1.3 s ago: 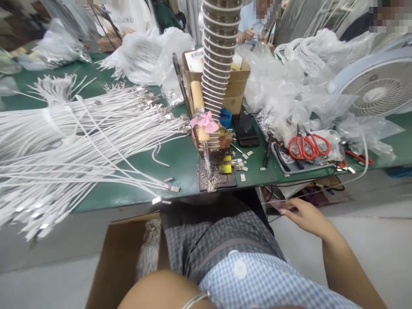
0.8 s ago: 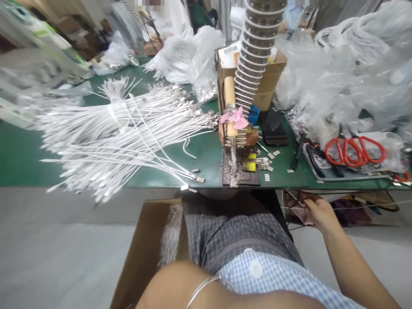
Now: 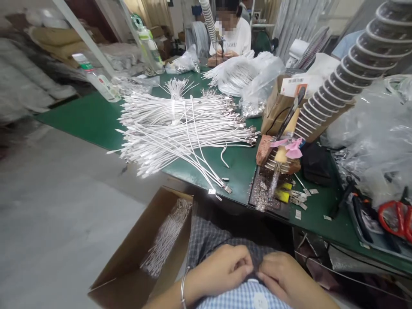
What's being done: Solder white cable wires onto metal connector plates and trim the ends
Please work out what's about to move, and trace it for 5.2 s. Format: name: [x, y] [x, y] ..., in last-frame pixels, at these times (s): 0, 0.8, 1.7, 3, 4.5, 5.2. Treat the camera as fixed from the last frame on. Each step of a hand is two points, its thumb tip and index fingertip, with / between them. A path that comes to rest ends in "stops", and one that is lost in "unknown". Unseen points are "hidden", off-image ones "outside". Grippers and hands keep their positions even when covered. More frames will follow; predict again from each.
small bunch of white cables with metal connectors: [190, 158] [189, 154] [214, 191] [216, 198] stops
thin solder wire: [325, 264] [315, 284] hidden [352, 249] [350, 248] [350, 238]
left hand: [248, 270]/[249, 273] [206, 188]/[214, 172] [259, 233]/[258, 237] [251, 239]/[257, 242] [254, 236]/[256, 237] [257, 231]/[258, 231]
right hand: [258, 271]/[268, 283] [261, 262]/[264, 273] [266, 258]/[264, 247] [262, 246]/[263, 243] [267, 232]/[263, 233] [278, 226]/[271, 218]

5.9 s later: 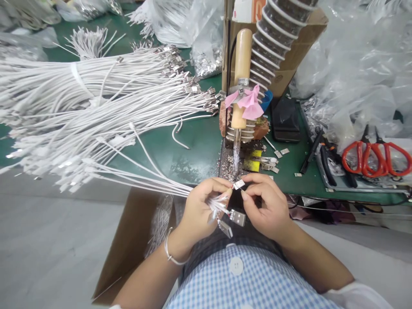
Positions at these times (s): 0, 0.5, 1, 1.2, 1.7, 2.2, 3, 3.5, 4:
left hand: [234, 202]/[230, 197] [232, 198]/[229, 194] [234, 196]/[229, 194] [232, 195]/[230, 194] [235, 197]/[230, 197] [234, 195]/[230, 195] [233, 195]/[231, 195] [229, 210]/[231, 212] [227, 219]/[231, 220]
right hand: [246, 193]/[248, 198] [245, 191]/[247, 196] [246, 191]/[246, 196] [244, 191]/[245, 195] [243, 193]/[244, 197] [243, 191]/[244, 195] [243, 191]/[245, 196] [249, 202]/[250, 202] [240, 212]/[240, 209]

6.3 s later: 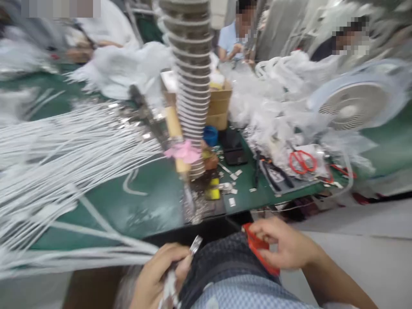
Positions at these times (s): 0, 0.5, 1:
red-handled scissors: [257, 242] [212, 281] [215, 275]
right hand: [261, 252]/[252, 237] [224, 288]/[217, 271] [224, 272]/[220, 267]

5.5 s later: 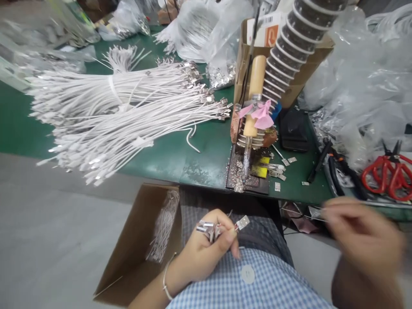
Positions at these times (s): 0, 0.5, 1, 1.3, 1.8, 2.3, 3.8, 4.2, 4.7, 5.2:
small bunch of white cables with metal connectors: [211, 232] [218, 225] [219, 227] [218, 225] [217, 225] [214, 222] [216, 187] [216, 187] [215, 187] [215, 199]
left hand: [232, 232]/[231, 238] [243, 239]/[240, 243] [242, 234]/[241, 238] [239, 230]/[241, 234] [239, 229]/[239, 233] [235, 224]/[236, 230] [239, 190]/[240, 193] [238, 189]/[239, 193] [239, 190]/[239, 193] [237, 202]/[237, 206]

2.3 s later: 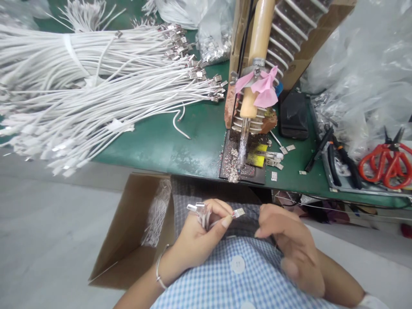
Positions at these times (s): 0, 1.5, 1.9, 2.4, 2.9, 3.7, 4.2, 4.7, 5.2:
small bunch of white cables with metal connectors: [205, 215] [207, 179] [206, 179] [206, 178] [206, 192] [206, 212] [215, 222] [217, 229] [216, 218]
left hand: [227, 218]/[228, 223] [232, 181]/[233, 185] [232, 180]/[233, 184] [232, 181]/[233, 185] [230, 194]/[230, 199] [227, 209]/[231, 211] [231, 214]/[234, 216] [230, 218]/[234, 219] [232, 215]/[236, 229]
right hand: [277, 252]/[258, 235] [249, 186]/[250, 188] [249, 186]/[250, 188] [246, 186]/[248, 187] [250, 197]/[251, 199] [247, 219]/[234, 204] [243, 222]/[243, 217] [243, 214]/[249, 215] [248, 215]/[247, 212]

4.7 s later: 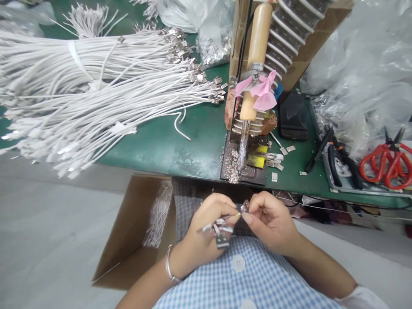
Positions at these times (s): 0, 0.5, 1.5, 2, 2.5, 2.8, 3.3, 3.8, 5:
small bunch of white cables with metal connectors: [219, 229] [218, 219] [216, 223] [220, 230] [215, 221] [212, 217] [215, 222] [216, 225] [207, 216]
left hand: [231, 219]/[236, 220] [234, 216]/[238, 230] [234, 216]/[232, 225] [236, 220]/[235, 227] [234, 215]/[233, 225] [233, 213]/[231, 223] [236, 217]/[234, 229] [237, 223]/[235, 233] [232, 213]/[234, 219]
right hand: [245, 215]/[251, 215] [249, 216]/[248, 213] [241, 217]/[246, 224] [241, 215]/[245, 221] [246, 217]/[248, 223] [242, 224]/[242, 230] [255, 216]/[246, 216] [252, 221]/[245, 226] [257, 213]/[248, 210]

